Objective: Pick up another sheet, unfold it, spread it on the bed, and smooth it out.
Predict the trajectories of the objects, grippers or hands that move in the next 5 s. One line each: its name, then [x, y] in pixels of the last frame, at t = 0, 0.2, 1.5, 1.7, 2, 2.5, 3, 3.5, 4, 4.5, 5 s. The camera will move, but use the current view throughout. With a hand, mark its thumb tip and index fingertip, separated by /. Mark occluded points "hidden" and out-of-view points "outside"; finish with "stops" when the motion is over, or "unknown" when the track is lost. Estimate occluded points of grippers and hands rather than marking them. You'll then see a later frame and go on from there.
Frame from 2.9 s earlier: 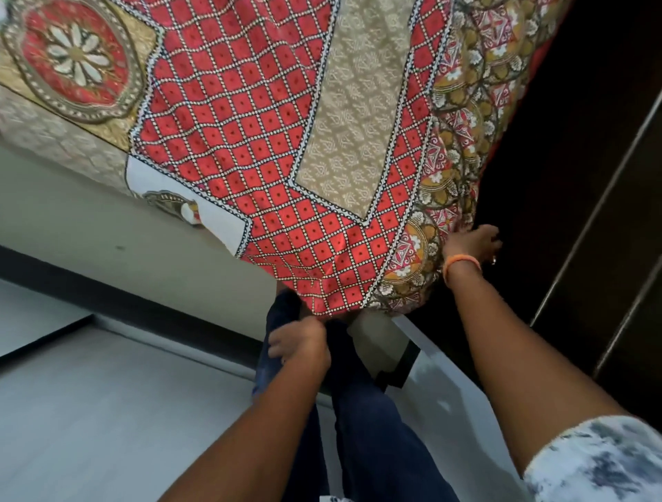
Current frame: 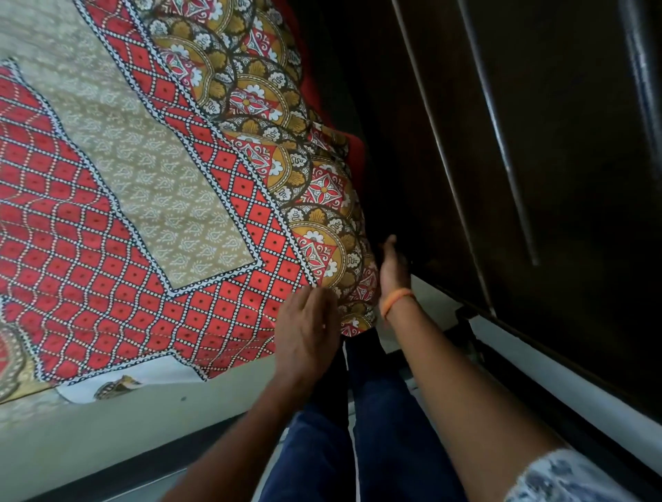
red patterned bedsheet: [165, 197] [170, 198] [181, 204] [183, 204] [155, 199] [85, 157] [81, 121] [126, 73] [135, 65] [126, 75] [5, 53]
left hand: [335, 295]/[337, 298] [350, 352]/[355, 345] unknown
right hand: [386, 234]/[373, 248] [371, 317]/[366, 311] unknown

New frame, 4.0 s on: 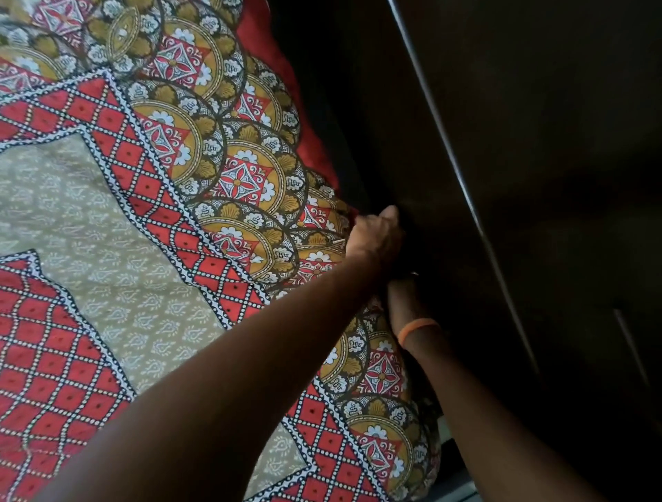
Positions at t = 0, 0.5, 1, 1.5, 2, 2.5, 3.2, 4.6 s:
red patterned bedsheet: [165, 228] [155, 238] [33, 279] [282, 436] stops
left hand: [388, 234]/[381, 229] [380, 281]/[375, 259] [364, 265]/[356, 225] outside unknown
right hand: [386, 273]/[382, 265] [377, 293]/[365, 310] [373, 273]/[379, 255] [116, 480]/[139, 445] unknown

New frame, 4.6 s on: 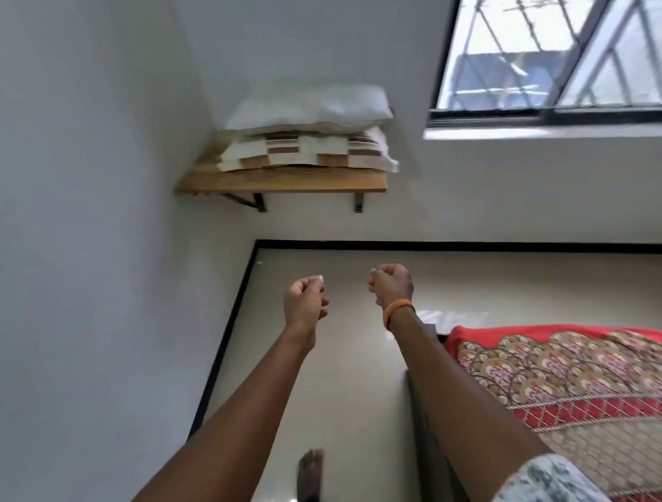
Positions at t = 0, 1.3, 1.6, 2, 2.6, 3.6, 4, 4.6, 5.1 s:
red patterned bedsheet: [579, 409] [579, 409] [579, 409] [579, 409] [579, 409] outside outside outside outside
left hand: [319, 283]/[321, 287] outside outside outside outside outside outside outside outside
right hand: [376, 275]/[377, 274] outside outside outside outside outside outside outside outside

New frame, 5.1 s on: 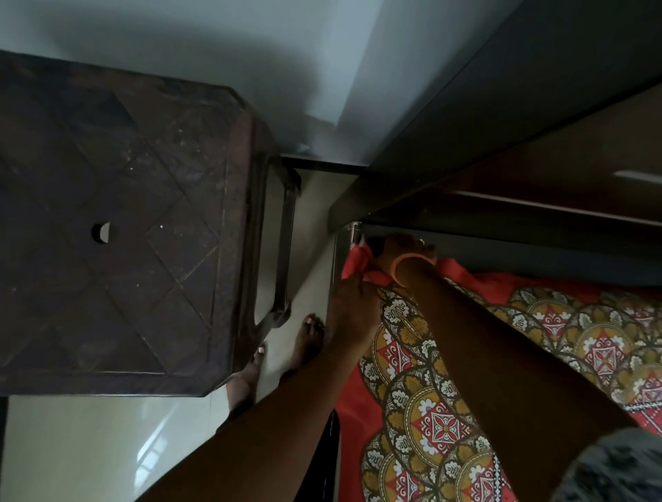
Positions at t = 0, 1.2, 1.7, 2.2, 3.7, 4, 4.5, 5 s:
red patterned bedsheet: [486, 398] [506, 405] [512, 404] [562, 430] outside outside outside outside
left hand: [364, 274]/[374, 267] [423, 260]/[414, 270] [430, 251]/[419, 256] [434, 282]/[444, 261] outside outside outside outside
right hand: [364, 253]/[379, 254] [461, 258]/[457, 255] [459, 255]/[461, 258] [459, 267]/[470, 248] outside outside outside outside

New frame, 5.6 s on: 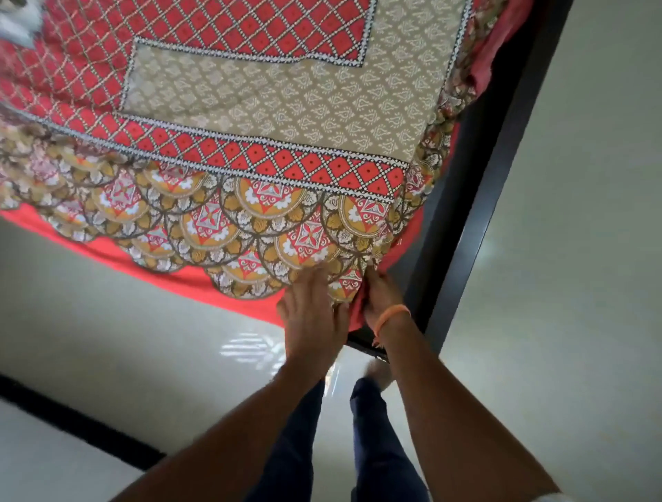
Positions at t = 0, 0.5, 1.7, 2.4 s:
red patterned bedsheet: [253, 129] [262, 140] [301, 145] [301, 158]
left hand: [339, 304]/[307, 273] [321, 338]/[319, 341] [365, 327]/[355, 324] [329, 359]/[340, 368]
right hand: [360, 266]/[354, 270] [392, 275]/[371, 266] [362, 285]/[344, 301] [379, 335]/[376, 346]

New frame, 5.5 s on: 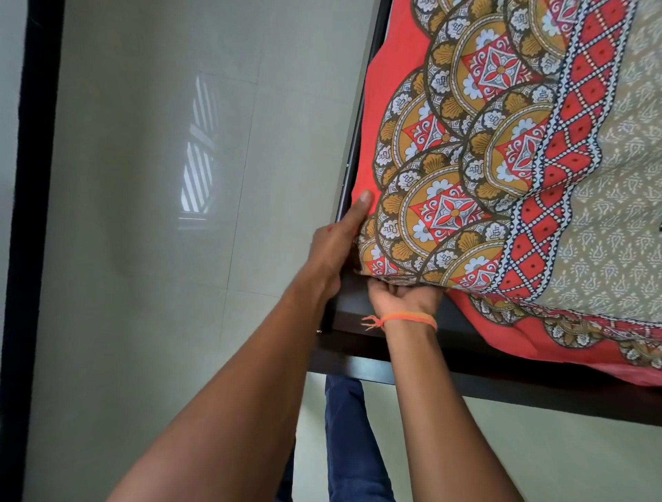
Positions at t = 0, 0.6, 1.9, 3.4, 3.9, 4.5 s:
red patterned bedsheet: [528, 171] [583, 179] [620, 232] [588, 223] [654, 234] outside
left hand: [376, 199]/[377, 225] [335, 235]/[330, 254] [534, 337]/[525, 299] [553, 343]/[560, 310] [627, 363]/[638, 323] outside
right hand: [431, 262]/[404, 246] [422, 273]/[401, 275] [549, 342]/[547, 309] [548, 315]/[546, 300] [625, 363]/[628, 328] outside

